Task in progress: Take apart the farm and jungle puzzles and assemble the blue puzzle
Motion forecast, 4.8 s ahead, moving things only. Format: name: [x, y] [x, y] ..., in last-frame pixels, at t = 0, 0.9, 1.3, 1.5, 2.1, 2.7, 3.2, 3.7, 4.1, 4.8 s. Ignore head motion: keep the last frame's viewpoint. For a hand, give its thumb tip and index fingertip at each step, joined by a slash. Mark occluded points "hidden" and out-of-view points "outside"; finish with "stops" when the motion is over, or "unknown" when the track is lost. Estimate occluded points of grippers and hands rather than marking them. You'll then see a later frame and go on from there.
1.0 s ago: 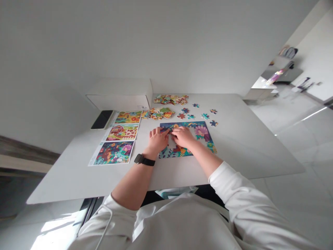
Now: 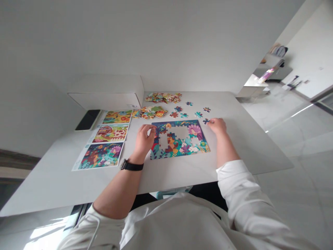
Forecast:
dark blue puzzle piece: [206, 121] [206, 123] [184, 128] [166, 134] [168, 135] [174, 124] [169, 132] stops
left hand: [153, 129]/[156, 129] [154, 129]/[157, 128] [161, 131]/[162, 129] [167, 135]/[167, 133] [166, 131]/[163, 135] [162, 132]/[163, 130] [167, 139]/[168, 131] [168, 140]/[169, 133] stops

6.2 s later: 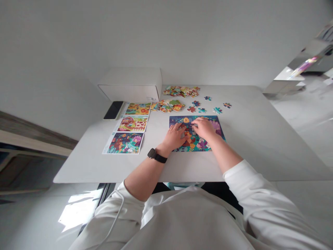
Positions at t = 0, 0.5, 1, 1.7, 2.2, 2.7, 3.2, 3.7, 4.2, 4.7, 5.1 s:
purple and orange puzzle piece: [227, 105] [227, 105] [227, 105] [227, 105] [227, 105] [227, 104] [218, 108] [204, 113] [196, 120] stops
left hand: [188, 136]/[187, 128] [187, 136]/[187, 128] [186, 137]/[186, 128] [178, 122]/[179, 121] [170, 115]/[173, 126] [168, 115]/[172, 125] [171, 117]/[174, 126] [194, 119]/[190, 119] [193, 122]/[190, 125] [193, 121]/[191, 127] [191, 120]/[187, 124]
right hand: [193, 126]/[190, 124] [192, 126]/[189, 124] [191, 128]/[189, 125] [205, 117]/[201, 116] [231, 110]/[230, 108] [226, 108]/[228, 108] unknown

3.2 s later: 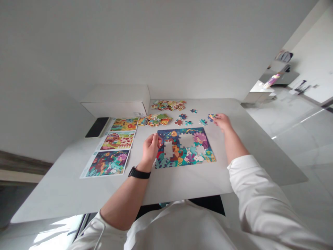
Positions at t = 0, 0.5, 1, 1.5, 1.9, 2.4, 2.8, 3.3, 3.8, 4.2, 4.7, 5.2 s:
purple and orange puzzle piece: [202, 121] [188, 128] [182, 134] [181, 135] [181, 134] [181, 137] [181, 138] [182, 138] stops
left hand: [158, 133]/[161, 142] [180, 134]/[177, 134] [180, 136]/[177, 139] [180, 136]/[179, 141] [178, 134]/[175, 138] [175, 137]/[175, 134] [179, 145]/[179, 139] [180, 145]/[181, 140] [181, 146]/[182, 140] [184, 148]/[185, 140] stops

